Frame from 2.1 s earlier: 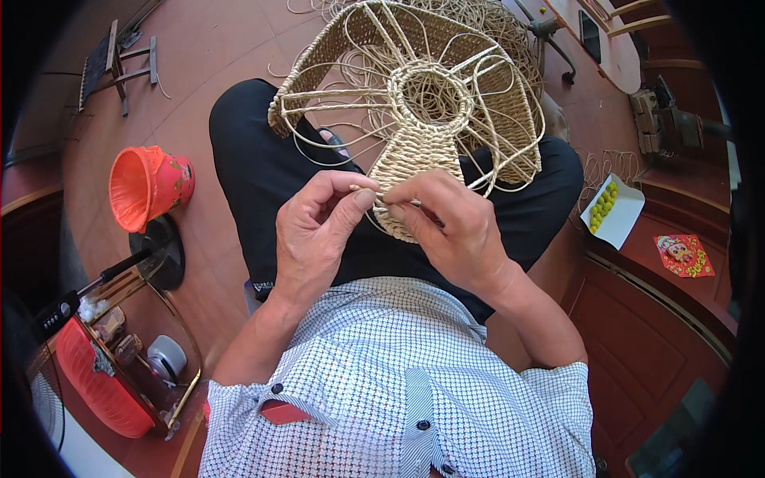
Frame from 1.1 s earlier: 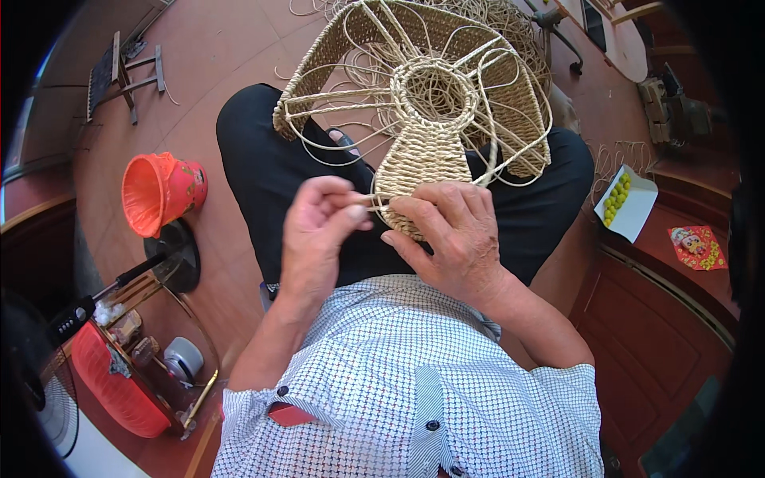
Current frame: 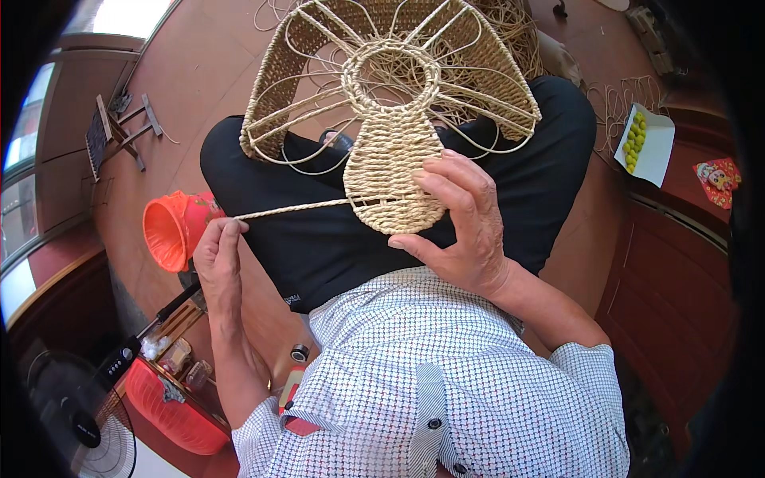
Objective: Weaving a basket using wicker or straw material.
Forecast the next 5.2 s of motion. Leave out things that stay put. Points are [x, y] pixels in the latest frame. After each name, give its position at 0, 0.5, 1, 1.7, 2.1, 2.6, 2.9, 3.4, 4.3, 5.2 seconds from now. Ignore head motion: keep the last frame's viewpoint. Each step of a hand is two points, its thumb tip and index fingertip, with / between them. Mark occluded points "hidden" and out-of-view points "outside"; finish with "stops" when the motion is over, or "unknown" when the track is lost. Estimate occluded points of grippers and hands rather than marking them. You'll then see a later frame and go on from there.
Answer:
twisted straw strand: [293, 208] [272, 229] [296, 217] [343, 210] [251, 198] [337, 189] [293, 204] [301, 216] [297, 227] [209, 213]
left hand: [229, 220]/[240, 225] [332, 228]/[330, 199] [340, 218]/[337, 214] [330, 211]/[327, 202] [377, 184]/[367, 172] [333, 192]/[320, 189] [352, 206]/[358, 191] [371, 203]/[378, 173] [294, 201]/[304, 185] [52, 216]/[53, 208]
right hand: [398, 239]/[416, 181] [405, 243]/[429, 198] [400, 240]/[423, 205] [380, 226]/[379, 207] [390, 226]/[377, 206] [389, 229]/[380, 207] [383, 229]/[380, 206] [381, 223]/[384, 216] [383, 222]/[387, 211] [416, 208]/[413, 190]

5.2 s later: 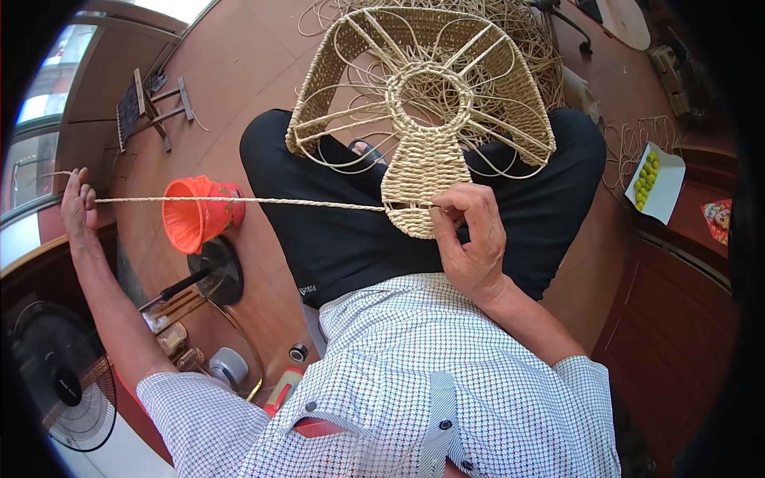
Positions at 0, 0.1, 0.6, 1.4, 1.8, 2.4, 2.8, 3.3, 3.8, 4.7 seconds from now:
twisted straw strand: [233, 200] [228, 195] [305, 182] [345, 195] [328, 176] [326, 176] [359, 176] [289, 180] [277, 183] [266, 181]
left hand: [77, 169]/[79, 162] [67, 165]/[69, 158] [262, 155]/[273, 147] [309, 198]/[319, 185] [325, 216]/[346, 201] [333, 213]/[339, 206] [357, 206]/[365, 192] [415, 211]/[416, 200] [420, 219]/[434, 202] [404, 204]/[415, 198]
right hand: [438, 217]/[438, 200] [439, 216]/[433, 202] [438, 225]/[425, 214] [446, 208]/[450, 178] [428, 221]/[416, 190] [428, 220]/[428, 190] [428, 219]/[431, 187] [430, 225]/[431, 185] [426, 231]/[427, 188] [445, 226]/[440, 192]

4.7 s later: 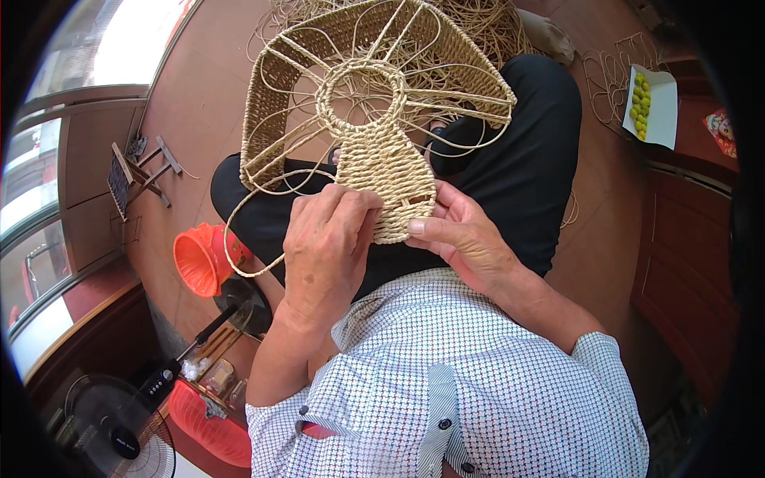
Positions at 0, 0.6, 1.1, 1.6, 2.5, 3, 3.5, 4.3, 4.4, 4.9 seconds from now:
partly woven straw basket: [368, 131] [367, 134] [367, 130] [364, 128] [373, 126] [377, 128] [374, 134] [382, 131] stops
twisted straw strand: [227, 233] [228, 233] [249, 273] [559, 187] [455, 194] [460, 191] [451, 199] [538, 212] [459, 227] [460, 248]
left hand: [366, 212]/[373, 204] [397, 208]/[405, 194] [489, 236]/[503, 216] [312, 219]/[314, 202] [349, 226]/[348, 214] [364, 214]/[375, 226] [383, 213]/[389, 189] [426, 211]/[419, 171] [422, 210]/[416, 171] [410, 203]/[415, 170]
right hand: [414, 222]/[407, 184] [418, 222]/[423, 172] [426, 228]/[426, 176] [688, 159]/[670, 145] [464, 187]/[466, 164] [470, 178]/[485, 171] [460, 198]/[459, 195] [454, 195]/[452, 189] [455, 196]/[454, 178] [443, 198]/[449, 178]

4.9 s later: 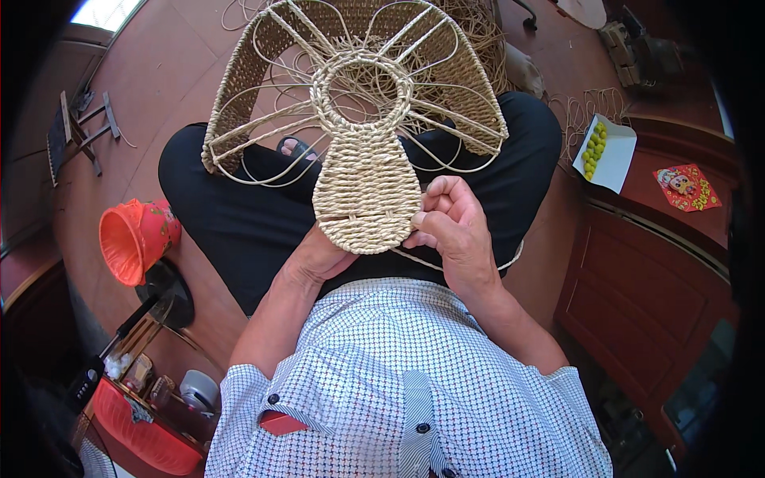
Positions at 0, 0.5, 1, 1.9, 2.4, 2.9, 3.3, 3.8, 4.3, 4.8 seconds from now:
twisted straw strand: [424, 262] [421, 251] [425, 206] [510, 208] [447, 246] [431, 252] [419, 215] [406, 211] [391, 259] [507, 206]
left hand: [378, 211]/[383, 176] [369, 206]/[382, 178] [366, 194]/[383, 168] [423, 216]/[441, 206] [378, 218]/[378, 186] [363, 207]/[375, 182] [370, 197]/[381, 177] [371, 210]/[373, 178] [371, 245]/[381, 208] [127, 225]/[147, 215]
right hand: [419, 212]/[424, 192] [420, 218]/[421, 195] [425, 212]/[422, 208] [593, 177]/[588, 187] [460, 206]/[454, 188] [420, 203]/[416, 184] [420, 209]/[423, 185] [412, 218]/[413, 206] [389, 276]/[392, 252] [580, 152]/[562, 164]

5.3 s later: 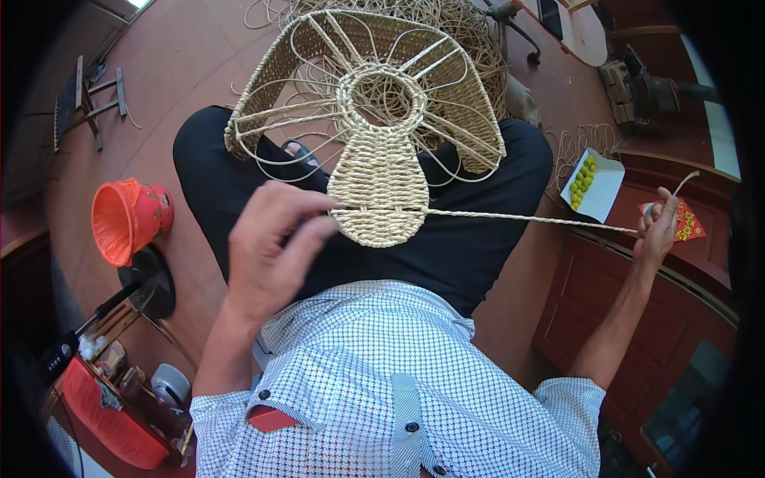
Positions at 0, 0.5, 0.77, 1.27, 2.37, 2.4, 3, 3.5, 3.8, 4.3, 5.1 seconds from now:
twisted straw strand: [550, 220] [473, 253] [460, 261] [460, 260] [446, 271] [446, 271] [388, 215] [492, 248] [449, 294] [452, 289] [460, 295]
left hand: [328, 223]/[329, 203] [382, 251]/[380, 215] [377, 252]/[381, 220] [377, 251]/[383, 220] [366, 227]/[365, 194] [367, 228]/[365, 194] [362, 228]/[351, 184] [365, 231]/[360, 189] [364, 233]/[359, 183] [366, 234]/[359, 179] [335, 208]/[331, 200]
right hand: [673, 196]/[657, 186] [479, 208]/[466, 186] [446, 223]/[441, 199] [454, 223]/[458, 211] [433, 217]/[439, 216] [433, 217]/[439, 215] [405, 225]/[401, 215] [398, 225]/[396, 216] [399, 216]/[394, 206] [386, 211]/[388, 201] [375, 218]/[369, 204]

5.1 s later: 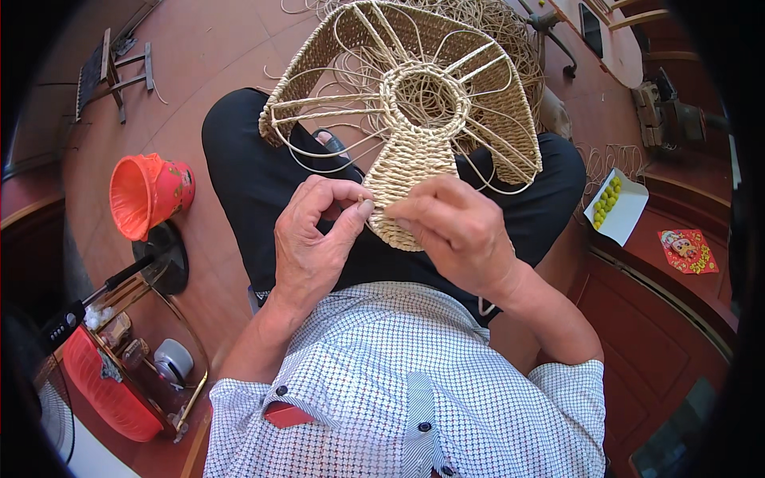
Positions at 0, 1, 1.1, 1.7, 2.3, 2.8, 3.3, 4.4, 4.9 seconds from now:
twisted straw strand: [484, 308] [510, 245] [509, 245] [242, 209] [270, 213] [267, 177] [300, 135] [394, 111] [389, 83]
left hand: [366, 207]/[363, 198] [378, 218]/[379, 206] [377, 216]/[379, 208] [132, 194]/[131, 195] [334, 216]/[336, 201] [342, 218]/[337, 209] [329, 182]/[327, 166] [347, 243]/[377, 211] [348, 239]/[375, 212]
right hand: [407, 222]/[403, 207] [389, 248]/[395, 217] [389, 249]/[395, 219] [419, 242]/[421, 198] [416, 241]/[432, 193] [375, 241]/[383, 197] [390, 205]/[402, 201] [417, 225]/[426, 219] [428, 209]/[432, 206]

